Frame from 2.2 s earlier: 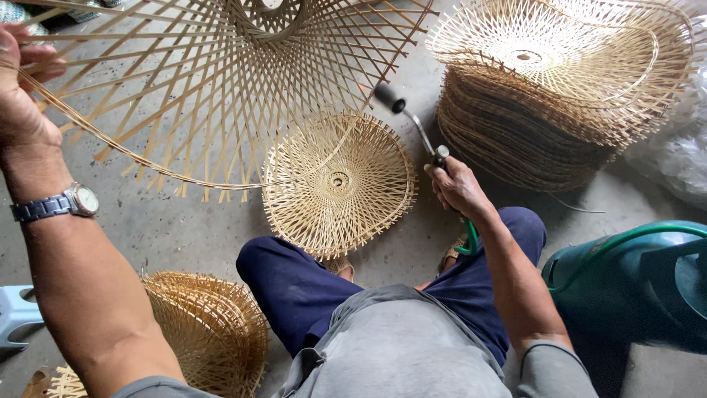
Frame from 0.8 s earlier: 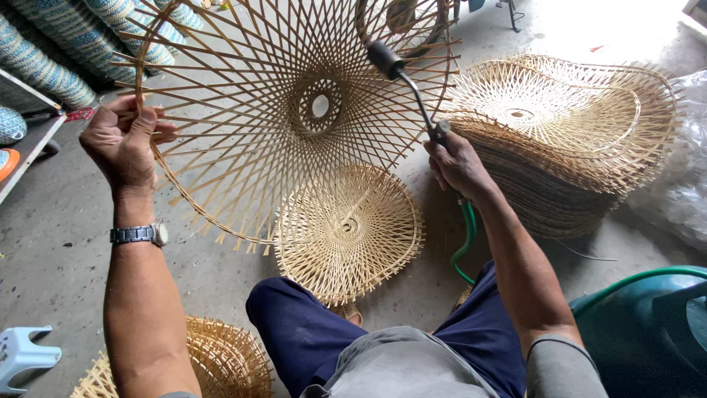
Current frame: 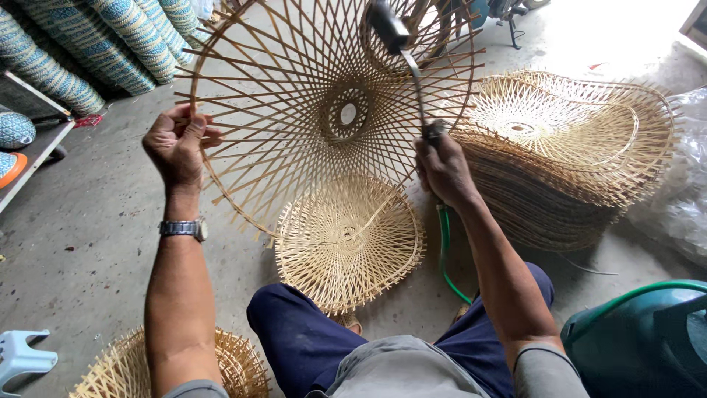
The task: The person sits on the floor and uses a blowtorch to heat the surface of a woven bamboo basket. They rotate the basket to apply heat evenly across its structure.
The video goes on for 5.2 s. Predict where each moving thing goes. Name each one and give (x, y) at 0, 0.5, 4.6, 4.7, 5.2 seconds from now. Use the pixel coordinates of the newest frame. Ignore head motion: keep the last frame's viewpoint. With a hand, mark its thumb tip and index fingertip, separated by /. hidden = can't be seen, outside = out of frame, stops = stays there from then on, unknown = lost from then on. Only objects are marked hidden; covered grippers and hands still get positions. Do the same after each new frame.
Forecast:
gas blowtorch with green hose: (419, 94) (376, 133) (396, 186) (404, 174) (385, 186)
woven bamboo basket frame: (347, 114) (344, 110) hidden (331, 85) (336, 91)
left hand: (200, 112)/(198, 108) (217, 100)/(215, 97) unknown
right hand: (419, 142)/(420, 151) (388, 176)/(387, 184) (404, 212)/(406, 218) (407, 207)/(408, 213) (402, 214)/(400, 217)

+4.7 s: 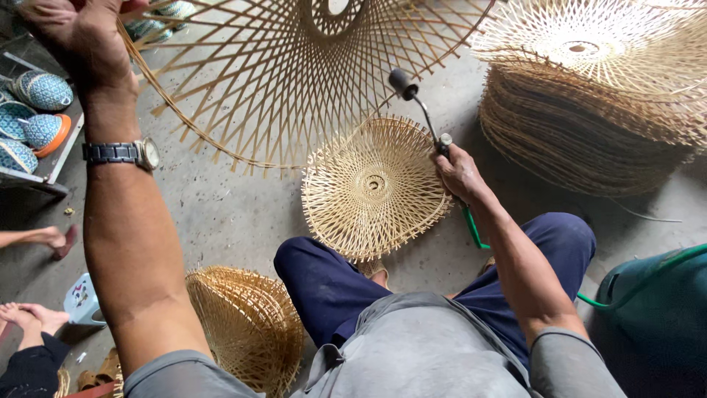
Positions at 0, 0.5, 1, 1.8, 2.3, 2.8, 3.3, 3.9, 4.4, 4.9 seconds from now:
gas blowtorch with green hose: (429, 122) (406, 136) (388, 130) (405, 117) (396, 103) (453, 79) (468, 106) outside (385, 86) (426, 143)
woven bamboo basket frame: (335, 17) (341, 23) (346, 27) (353, 35) (347, 40) (355, 49) (354, 42) (347, 47) (349, 40) (239, 32)
left hand: outside outside outside/(163, 3) outside/(166, 2) (163, 0)/(166, 9) (173, 10)/(172, 4) (166, 14)/(164, 7) (165, 24)/(163, 18) (193, 21)/(194, 15) (60, 103)/(54, 101)
right hand: (432, 160)/(433, 166) (426, 167)/(424, 171) (399, 173)/(397, 177) (416, 162)/(418, 164) (418, 153)/(416, 157) (452, 134)/(453, 140) (465, 152)/(465, 162) (502, 68)/(495, 79) (406, 148)/(403, 152) (443, 184)/(442, 191)

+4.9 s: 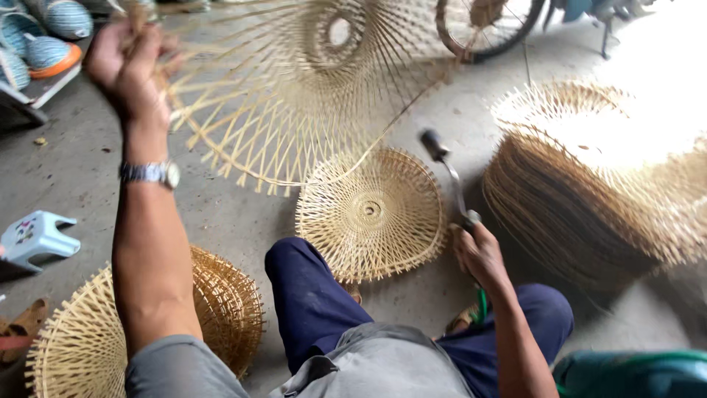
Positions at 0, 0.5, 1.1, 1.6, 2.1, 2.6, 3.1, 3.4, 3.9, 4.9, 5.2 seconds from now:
gas blowtorch with green hose: (456, 188) (470, 190) (495, 186) (494, 188) (496, 187) (487, 179) (486, 183) (480, 184) (472, 184) (462, 200) (457, 204)
woven bamboo basket frame: (338, 33) (325, 123) (319, 202) (290, 197) (188, 249) (139, 327) (150, 335) (157, 336) (164, 349) (159, 341) (156, 335)
left hand: (156, 30)/(151, 27) (228, 182)/(215, 166) (301, 216)/(281, 208) (262, 246)/(233, 237) (182, 328)/(147, 336) (151, 393)/outside (167, 393)/outside (186, 397)/outside outside (231, 373)/(230, 377) (228, 378)/(239, 377)
right hand: (460, 230)/(456, 236) (466, 226)/(469, 236) (485, 224)/(488, 230) (485, 228)/(488, 235) (490, 222)/(493, 232) (486, 213)/(488, 219) (487, 217)/(493, 217) (483, 218)/(489, 220) (477, 221)/(482, 224) (469, 237)/(473, 240) (459, 238)/(467, 246)

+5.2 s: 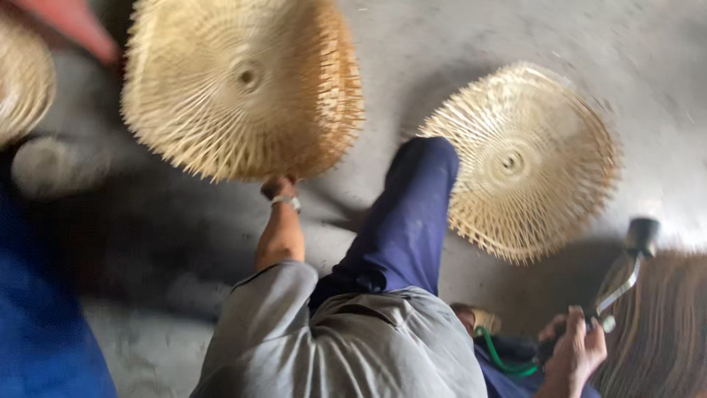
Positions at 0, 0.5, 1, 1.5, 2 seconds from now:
gas blowtorch with green hose: (619, 290) (618, 302) (619, 291) (609, 276) (608, 275)
left hand: (272, 164)/(279, 171) (374, 129)/(372, 118) (467, 172)/(468, 169) (459, 225)/(472, 215) (466, 231)/(475, 216)
right hand: (575, 309)/(570, 319) (570, 315)/(568, 320) (574, 302)/(573, 307) (566, 290)/(567, 295) (566, 287)/(565, 293)

